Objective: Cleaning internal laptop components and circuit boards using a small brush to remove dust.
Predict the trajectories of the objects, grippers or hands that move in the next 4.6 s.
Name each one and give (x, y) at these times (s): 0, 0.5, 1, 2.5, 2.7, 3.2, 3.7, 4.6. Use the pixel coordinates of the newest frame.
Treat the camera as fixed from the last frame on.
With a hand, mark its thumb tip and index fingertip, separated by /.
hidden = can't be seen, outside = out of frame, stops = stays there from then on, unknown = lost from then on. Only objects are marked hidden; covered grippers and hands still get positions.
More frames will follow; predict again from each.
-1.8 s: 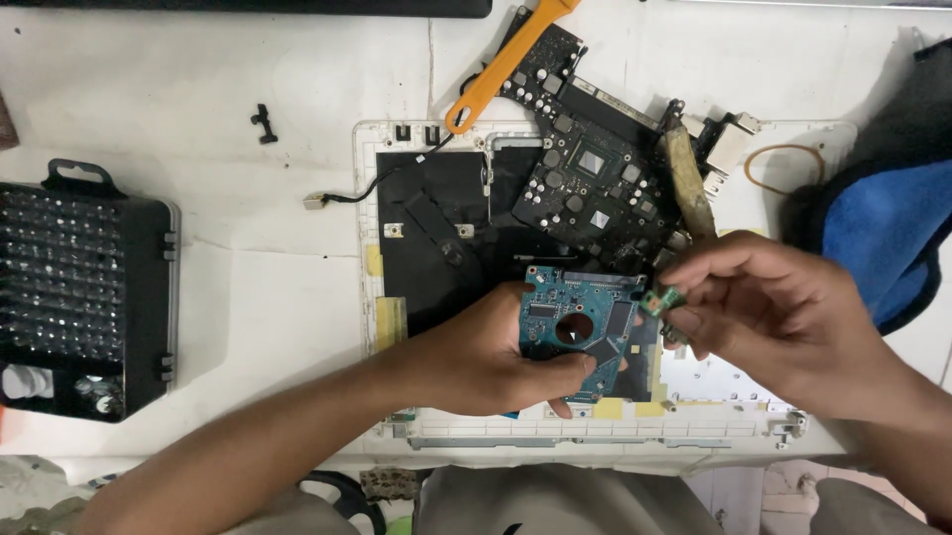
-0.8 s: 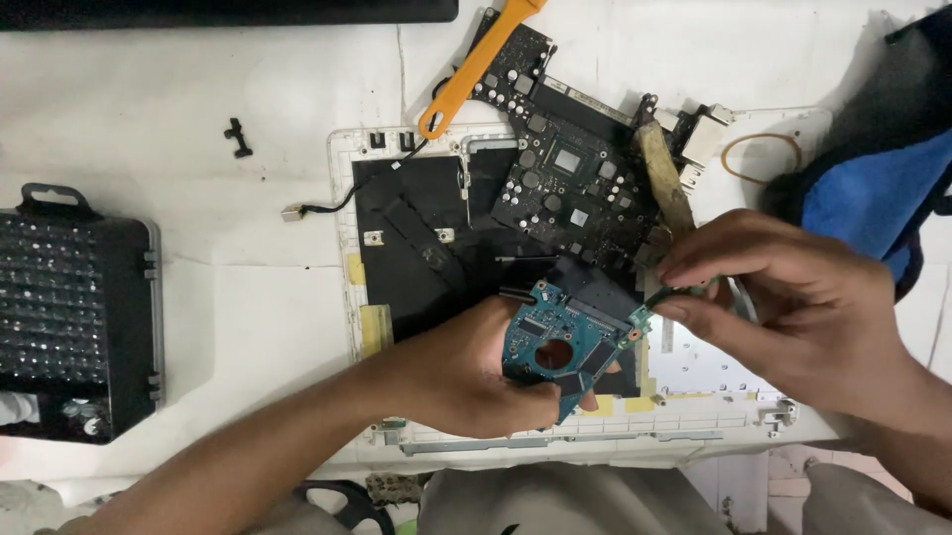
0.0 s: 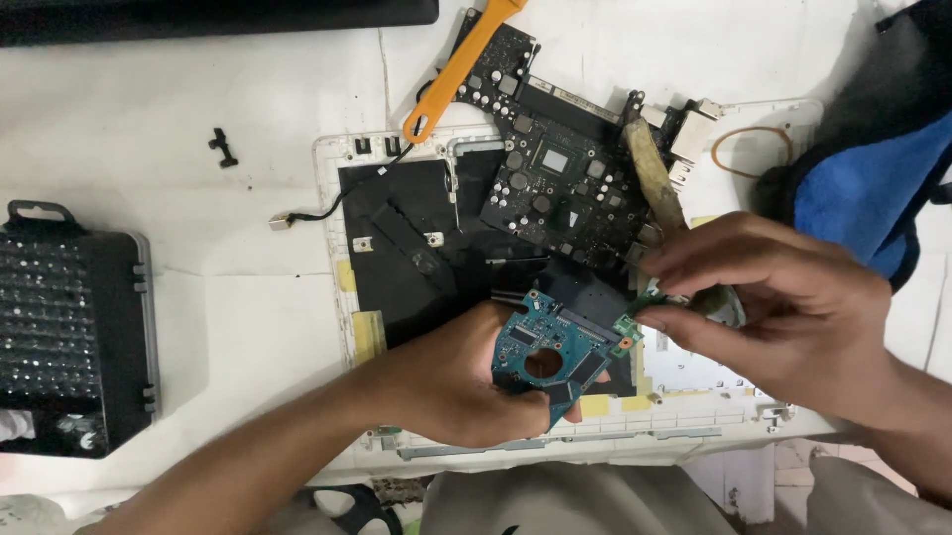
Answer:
blue hard drive circuit board: (555, 357) (555, 364) (473, 313) (507, 358) (547, 395) (491, 382) stops
small green circuit board with white ribbon cable: (632, 322) (630, 330) (584, 319) (599, 349) (599, 349) (599, 349) (599, 349) (607, 336)
paintbrush with wooden handle: (653, 178) (653, 178) (653, 178) (890, 180) (843, 208) (738, 237) (721, 270) (722, 329)
left hand: (552, 400)/(560, 393) (560, 408)/(573, 398) (521, 318)/(554, 261) (528, 326)/(547, 266) (558, 375)/(593, 328) (556, 318)/(563, 257) (543, 406)/(560, 329) (597, 350)/(576, 318)
right hand: (650, 336)/(664, 289) (642, 335)/(657, 297) (613, 341)/(601, 321) (833, 218)/(894, 151) (784, 241)/(821, 181) (684, 271)/(689, 261) (693, 304)/(696, 270) (662, 333)/(653, 331)

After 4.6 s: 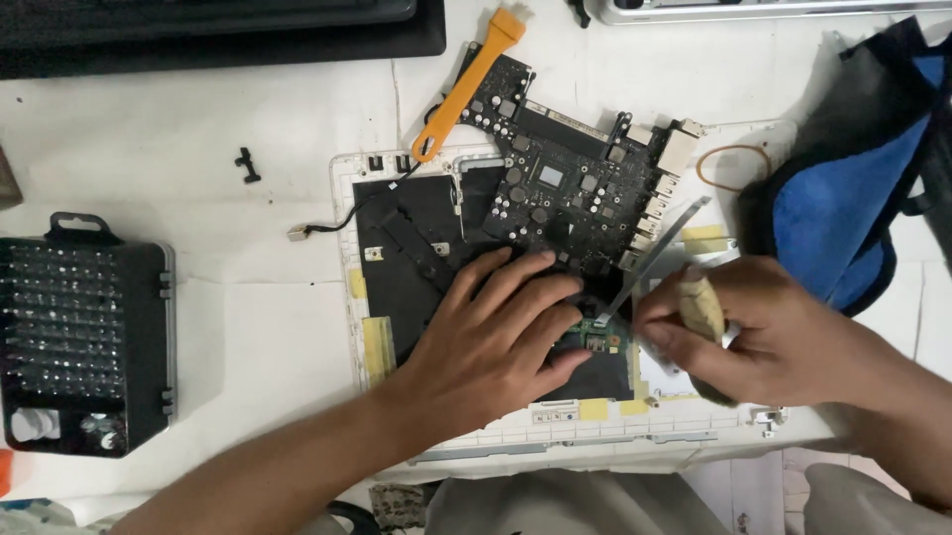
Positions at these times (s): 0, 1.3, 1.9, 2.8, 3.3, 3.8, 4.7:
blue hard drive circuit board: (487, 364) (487, 364) (487, 364) (487, 364) (487, 364) (487, 364) (442, 294)
small green circuit board with white ribbon cable: (598, 334) (591, 334) (555, 278) (552, 282) (549, 281) (555, 287) (531, 272)
paintbrush with wooden handle: (704, 324) (701, 346) (762, 237) (741, 249) (731, 242) (735, 253) (730, 253)
left hand: (590, 350)/(569, 318) (579, 362)/(580, 328) (543, 305)/(558, 256) (541, 308)/(552, 261) (541, 308)/(550, 261) (542, 311)/(554, 265) (522, 301)/(528, 252)
right hand: (649, 329)/(641, 329) (661, 338)/(651, 348) (855, 191)/(777, 209) (805, 203)/(745, 224) (806, 207)/(751, 223) (815, 211)/(754, 228) (811, 210)/(747, 226)

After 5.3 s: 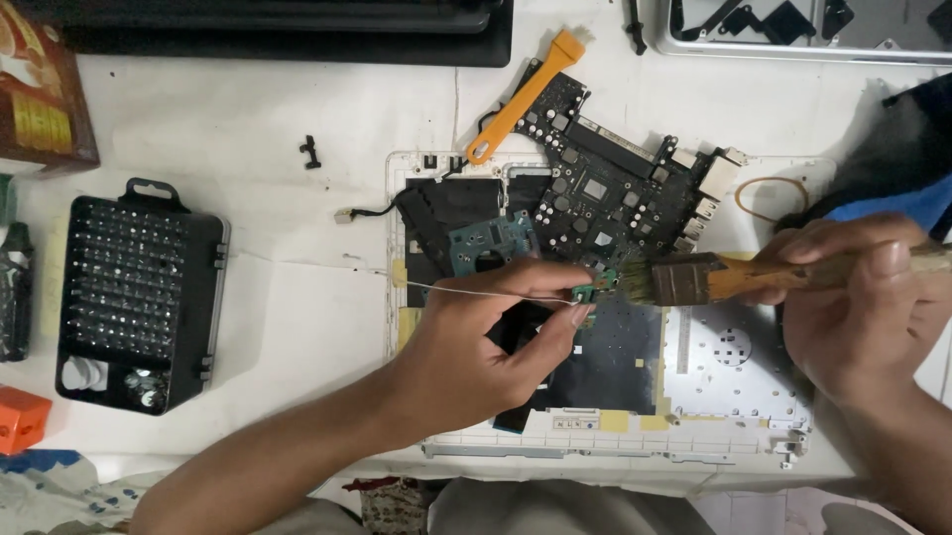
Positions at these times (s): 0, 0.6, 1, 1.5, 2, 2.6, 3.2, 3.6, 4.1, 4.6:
small green circuit board with white ribbon cable: (593, 291) (602, 317) (608, 322) (605, 319) (607, 322) (610, 329) (608, 334) stops
paintbrush with wooden handle: (785, 273) (777, 296) (777, 302) (773, 322) stops
left hand: (581, 324)/(590, 279) (600, 329)/(602, 290) (603, 333)/(604, 338) (603, 332)/(608, 330) (612, 368)/(614, 274) (612, 387)/(622, 266) stops
right hand: (880, 249)/(815, 253) (844, 269)/(795, 274) (841, 290)/(785, 285) (818, 314)/(762, 312) (836, 308)/(777, 306) (845, 301)/(783, 306) (846, 298)/(789, 302) (844, 297)/(784, 302) (837, 300)/(782, 301) (833, 302)/(779, 301)

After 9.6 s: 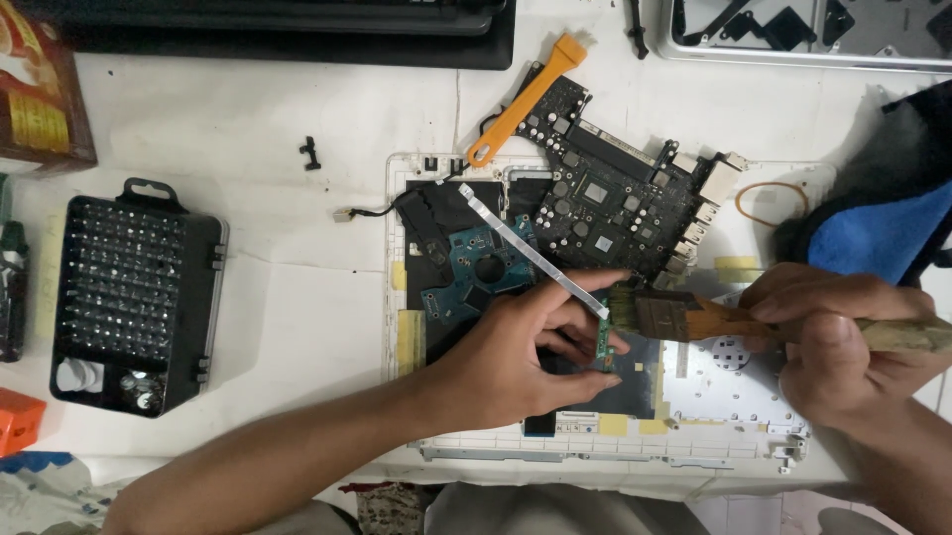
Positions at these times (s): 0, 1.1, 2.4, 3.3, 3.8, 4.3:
paintbrush with wooden handle: (776, 324) (776, 333) (772, 355) (782, 382) (782, 374) (781, 365)
right hand: (830, 316)/(775, 309) (803, 328)/(756, 312) (699, 363)/(682, 332) (704, 387)/(682, 360) (703, 374)/(680, 346) (708, 384)/(681, 357)

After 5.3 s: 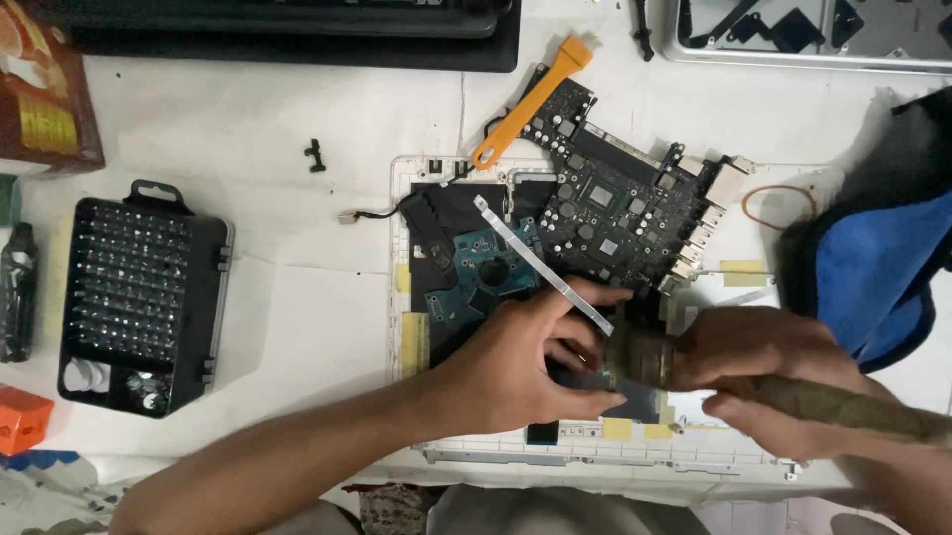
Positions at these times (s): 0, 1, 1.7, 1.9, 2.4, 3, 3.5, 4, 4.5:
paintbrush with wooden handle: (776, 389) (776, 384) (775, 380) (776, 390) (777, 360) (778, 372) (773, 382) (774, 402) (782, 366)
right hand: (710, 395)/(686, 376) (713, 393)/(675, 370) (708, 387)/(685, 367) (708, 395)/(681, 376) (712, 371)/(687, 348) (708, 376)/(680, 366) (711, 390)/(677, 379) (706, 401)/(666, 391) (712, 370)/(683, 349)

